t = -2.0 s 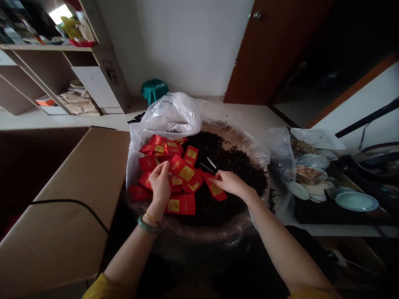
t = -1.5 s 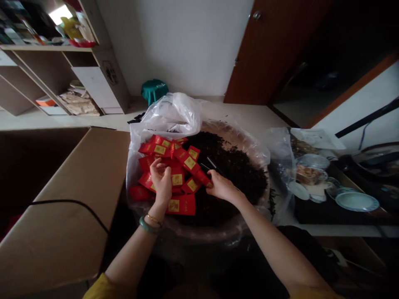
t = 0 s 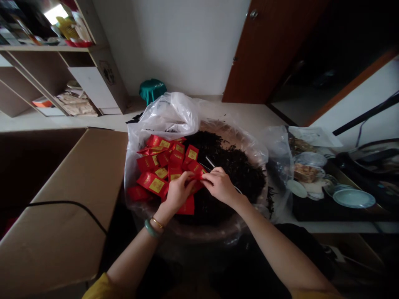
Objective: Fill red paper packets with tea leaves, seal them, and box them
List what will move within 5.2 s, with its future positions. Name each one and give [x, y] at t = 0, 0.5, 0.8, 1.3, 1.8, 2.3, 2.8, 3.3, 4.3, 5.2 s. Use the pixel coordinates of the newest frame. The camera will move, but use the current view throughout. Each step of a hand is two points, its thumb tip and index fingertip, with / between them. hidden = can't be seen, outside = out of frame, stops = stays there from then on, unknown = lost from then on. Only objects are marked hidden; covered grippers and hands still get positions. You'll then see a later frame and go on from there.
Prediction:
red tea packet with gold label: [195, 182] [194, 184] [198, 189] [200, 180] [197, 182] [193, 179] [193, 178] [192, 177] [196, 174] [195, 174]
handful of dark tea leaves: hidden hidden hidden hidden hidden hidden hidden hidden [213, 160] [209, 167]
left hand: [193, 180]/[195, 175] [195, 180]/[197, 182] [197, 184]/[200, 184] [201, 187]/[203, 171] [196, 187]/[199, 172] [196, 181]/[194, 169] [197, 182]/[194, 169] [195, 181]/[193, 168] [199, 176]/[195, 163] [197, 177]/[194, 166]
right hand: [201, 180]/[200, 182] [196, 186]/[198, 187] [197, 180]/[201, 194] [205, 170]/[192, 176] [201, 170]/[187, 178] [216, 206]/[214, 186] [213, 215]/[198, 196] [210, 196]/[201, 184] [204, 161]/[208, 155] [207, 170]/[201, 165]

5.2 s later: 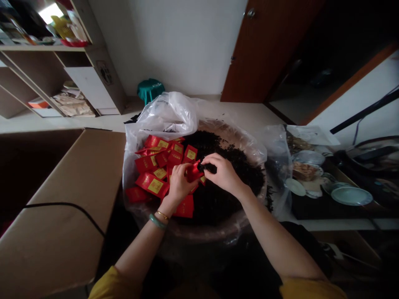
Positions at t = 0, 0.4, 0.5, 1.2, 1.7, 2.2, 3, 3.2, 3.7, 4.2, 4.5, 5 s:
red tea packet with gold label: [194, 174] [196, 175] [195, 175] [194, 177] [192, 176] [191, 176] [191, 176] [190, 175] [195, 178] [194, 182] [193, 184] [190, 190]
left hand: [196, 177]/[192, 166] [197, 179]/[196, 168] [197, 179]/[194, 168] [196, 180]/[193, 168] [195, 177]/[189, 164] [194, 176]/[188, 164] [195, 177]/[189, 164] [195, 176]/[186, 163] [197, 175]/[192, 169] [199, 177]/[191, 170] [195, 176]/[195, 170] [193, 184]/[188, 185]
right hand: [206, 169]/[200, 165] [206, 171]/[199, 161] [204, 172]/[198, 165] [201, 173]/[185, 166] [211, 205]/[203, 193] [204, 198]/[197, 195] [212, 167]/[206, 168] [207, 173]/[203, 166] [206, 167]/[204, 169] [198, 175]/[196, 176] [198, 176]/[197, 179] [194, 184]/[194, 186]

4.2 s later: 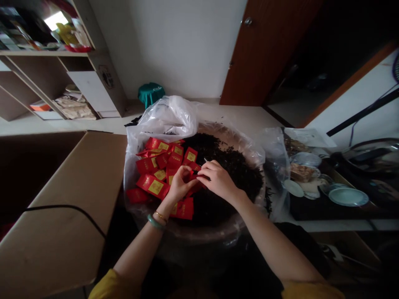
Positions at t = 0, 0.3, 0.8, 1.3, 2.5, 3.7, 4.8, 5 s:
red tea packet with gold label: [194, 184] [193, 185] [190, 192] [191, 193] [193, 192] [195, 184] stops
left hand: [199, 179]/[191, 172] [195, 177]/[195, 172] [193, 185]/[188, 186] [191, 188]/[185, 188] [196, 189]/[196, 178] [192, 181]/[190, 169] [192, 172]/[191, 171] [192, 176]/[192, 176]
right hand: [198, 177]/[196, 178] [197, 177]/[197, 180] [193, 185]/[194, 187] [192, 185]/[195, 188] [201, 189]/[201, 190] [204, 174]/[203, 178] [201, 166]/[198, 169] [200, 170]/[195, 172]

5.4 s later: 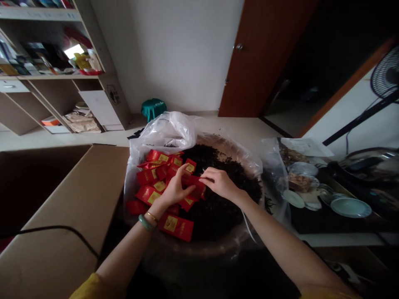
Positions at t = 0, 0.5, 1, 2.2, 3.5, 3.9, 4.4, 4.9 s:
red tea packet with gold label: [191, 192] [200, 195] [197, 192] [191, 194] [195, 196] stops
left hand: [194, 186]/[191, 167] [201, 213]/[199, 195] [198, 208]/[197, 193] [201, 197]/[194, 189] [199, 185]/[198, 185] [199, 186]/[198, 182] [198, 185]/[195, 186] [193, 180]/[191, 182]
right hand: [199, 179]/[199, 182] [207, 203]/[196, 195] [205, 195]/[199, 191] [198, 192]/[200, 192] [198, 184]/[200, 187] [198, 186]/[197, 186] [198, 187]/[202, 194] [197, 183]/[199, 190]

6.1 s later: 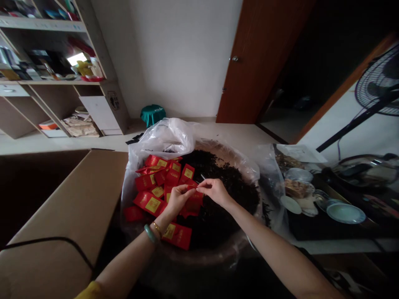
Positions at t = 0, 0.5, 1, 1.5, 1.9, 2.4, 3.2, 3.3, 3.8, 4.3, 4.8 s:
red tea packet with gold label: [192, 202] [191, 203] [188, 201] [190, 206] [188, 207] [189, 205] [189, 203] [189, 202] [188, 200] [186, 199] [171, 182]
black handheld heat sealer with white cord: [203, 179] [203, 179] [205, 179] [197, 190] [195, 189] [196, 188] [196, 186] [196, 185] [208, 182] stops
left hand: [197, 189]/[195, 191] [199, 194]/[198, 194] [198, 192]/[198, 191] [200, 198]/[200, 196] [201, 198]/[200, 197] [200, 197]/[200, 192] [197, 191]/[195, 189] [197, 190]/[195, 188] [189, 183]/[190, 185] [190, 182]/[189, 185] [160, 170]/[160, 164]
right hand: [195, 188]/[197, 189] [203, 181]/[201, 178] [207, 185]/[208, 177] [200, 195]/[194, 186] [199, 193]/[194, 187] [201, 195]/[196, 184] [200, 191]/[195, 185] [199, 191]/[195, 182] [208, 184]/[206, 176] [197, 180]/[195, 185] [187, 233]/[184, 230]

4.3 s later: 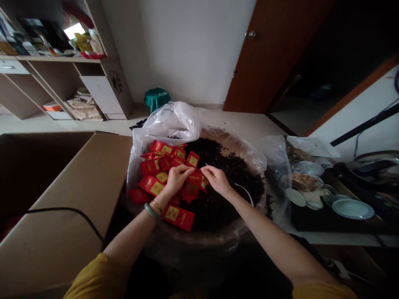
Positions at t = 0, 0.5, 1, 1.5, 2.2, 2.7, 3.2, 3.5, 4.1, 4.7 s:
red tea packet with gold label: [191, 185] [175, 168] [171, 168] stops
red tea packet with gold label: [178, 217] [177, 214] [194, 185] [196, 187] [199, 179] [197, 178] [198, 178] [196, 176] stops
left hand: [194, 169]/[193, 172] [165, 156]/[164, 150] [199, 181]/[197, 183] [199, 176]/[197, 181] [199, 185]/[201, 169] [199, 182]/[198, 168] [197, 185]/[199, 170] [196, 183]/[196, 170] stops
right hand: [202, 168]/[199, 172] [190, 217]/[186, 213] [205, 175]/[199, 168] [201, 173]/[202, 176] [195, 179]/[194, 178] [198, 173]/[192, 175] [205, 166]/[200, 183] [215, 189]/[216, 190] [216, 202]/[206, 180] [210, 193]/[204, 185]

